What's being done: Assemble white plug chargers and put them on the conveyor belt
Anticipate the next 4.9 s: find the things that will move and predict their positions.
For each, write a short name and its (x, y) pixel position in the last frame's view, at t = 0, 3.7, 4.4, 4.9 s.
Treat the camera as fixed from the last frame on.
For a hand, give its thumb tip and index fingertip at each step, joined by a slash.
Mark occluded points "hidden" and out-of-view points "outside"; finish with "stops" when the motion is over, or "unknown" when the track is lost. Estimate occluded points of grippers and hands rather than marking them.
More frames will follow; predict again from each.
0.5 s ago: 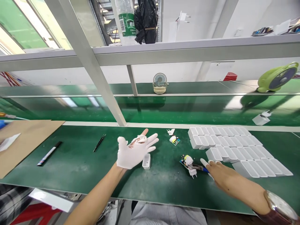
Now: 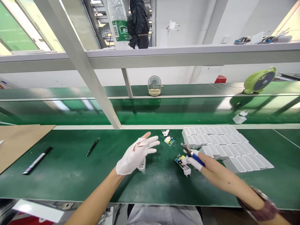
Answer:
white charger shell: (142, 166) (142, 166) (148, 155) hidden
circuit board with white plug cap: (182, 163) (182, 163) (175, 159) (174, 151)
left hand: (134, 147)/(151, 134) (60, 187)/(91, 152) (152, 162)/(153, 149) (179, 130)/(175, 124)

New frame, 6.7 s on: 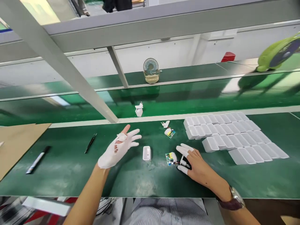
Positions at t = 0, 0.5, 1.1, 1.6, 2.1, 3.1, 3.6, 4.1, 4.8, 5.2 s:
white charger shell: (147, 153) (147, 153) (147, 153) (147, 153) (147, 153) (147, 153) (149, 148) (151, 145) (153, 141) (151, 147)
circuit board with white plug cap: (172, 159) (172, 159) (172, 159) (172, 159) (172, 159) (172, 159) (168, 147) (167, 138) (164, 137) (159, 144)
left hand: (122, 142)/(129, 126) (144, 177)/(149, 146) (134, 148)/(140, 132) (145, 166)/(150, 134) (133, 147)/(138, 131) (149, 171)/(143, 141) (155, 156)/(155, 140) (145, 148)/(145, 134) (156, 148)/(151, 130) (155, 155)/(152, 138)
right hand: (181, 164)/(177, 149) (180, 163)/(173, 150) (179, 165)/(173, 152) (148, 172)/(144, 170) (156, 182)/(151, 184) (180, 165)/(174, 151) (176, 153)/(169, 140) (173, 143)/(169, 132) (170, 143)/(166, 131) (167, 150)/(162, 139)

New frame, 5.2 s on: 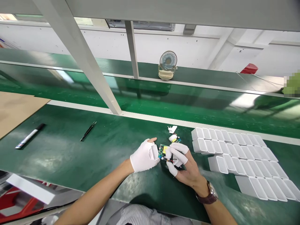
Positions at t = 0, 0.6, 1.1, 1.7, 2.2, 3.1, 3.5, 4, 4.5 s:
white charger shell: (154, 152) (154, 155) (154, 156) (154, 156) (154, 155) (159, 149) (155, 146) (161, 148) (160, 149)
circuit board with white plug cap: (165, 153) (161, 155) (160, 156) (160, 155) (160, 154) (160, 154) (149, 145) (154, 143) (155, 143)
left hand: (156, 161)/(156, 141) (153, 161)/(161, 144) (154, 161)/(160, 150) (155, 161)/(158, 153) (155, 161)/(158, 154) (157, 156)/(162, 146) (156, 147)/(156, 141) (156, 148)/(157, 142) (158, 149)/(158, 139)
right hand: (173, 162)/(172, 150) (169, 164)/(165, 152) (168, 164)/(163, 153) (168, 163)/(164, 153) (167, 164)/(163, 153) (164, 162)/(164, 150) (162, 160)/(157, 150) (168, 158)/(160, 151) (165, 157)/(160, 152)

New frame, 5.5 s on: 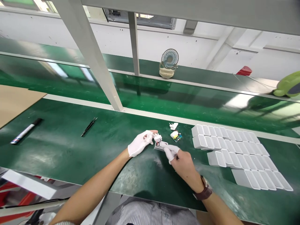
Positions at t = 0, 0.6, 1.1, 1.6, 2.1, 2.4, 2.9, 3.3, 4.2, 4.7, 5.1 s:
circuit board with white plug cap: (157, 139) (158, 140) (158, 140) (165, 139) (155, 145) (153, 146) (154, 145) (156, 143) (164, 139) stops
left hand: (154, 136)/(157, 133) (160, 151)/(158, 133) (161, 151)/(158, 132) (154, 147)/(154, 129) (156, 144)/(156, 134) (156, 143)/(156, 142) (157, 142)/(154, 142) (157, 140)/(155, 137) (164, 158)/(165, 139) (163, 158)/(165, 139) (161, 156)/(161, 137)
right hand: (166, 150)/(165, 150) (169, 150)/(165, 143) (166, 154)/(162, 145) (168, 152)/(163, 146) (163, 155)/(162, 145) (161, 156)/(158, 148) (161, 156)/(163, 142) (164, 152)/(161, 144) (169, 146)/(163, 144) (169, 146)/(163, 143) (166, 147)/(160, 145)

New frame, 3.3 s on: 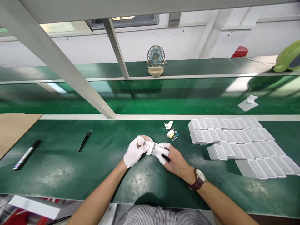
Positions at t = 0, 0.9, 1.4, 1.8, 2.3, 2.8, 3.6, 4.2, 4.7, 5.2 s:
white charger shell: (157, 150) (159, 152) (159, 152) (159, 150) (158, 148) (158, 149) (161, 153) (160, 160) (160, 152) (160, 152)
circuit board with white plug cap: (150, 148) (158, 143) (158, 142) (158, 142) (159, 141) (159, 141) (154, 152) (152, 157) (153, 149) (153, 148)
black tweezers: (85, 140) (85, 140) (85, 140) (85, 140) (85, 140) (85, 140) (85, 140) (133, 137) (198, 162) (179, 161)
left hand: (149, 145)/(148, 142) (160, 162)/(159, 143) (160, 162)/(159, 142) (158, 159)/(156, 140) (158, 157)/(156, 140) (156, 158)/(156, 139) (124, 149)/(120, 150) (120, 150)/(118, 155) (154, 159)/(150, 134) (162, 151)/(162, 144)
right hand: (160, 156)/(156, 148) (164, 149)/(158, 148) (163, 149)/(158, 146) (161, 151)/(155, 149) (162, 151)/(155, 149) (164, 150)/(158, 144) (164, 157)/(165, 144) (167, 164)/(163, 152) (203, 164)/(201, 147) (188, 169)/(184, 156)

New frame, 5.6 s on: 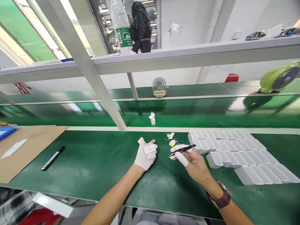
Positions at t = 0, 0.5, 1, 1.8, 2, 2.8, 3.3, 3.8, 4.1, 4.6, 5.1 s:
white charger shell: (150, 149) (152, 147) (153, 145) (154, 150) (156, 155) (155, 147) (147, 152) stops
black tweezers: (183, 149) (163, 149) (175, 145) (171, 155) (175, 151) (174, 156) (163, 164) (163, 164) (162, 162) stops
right hand: (177, 156)/(174, 150) (158, 152)/(155, 148) (167, 147)/(166, 143) (167, 156)/(165, 151) (170, 153)/(166, 152) (167, 160)/(166, 156) (159, 166)/(156, 160) (158, 165)/(154, 159) (158, 163)/(154, 157) (157, 164)/(153, 158) (156, 164)/(152, 160)

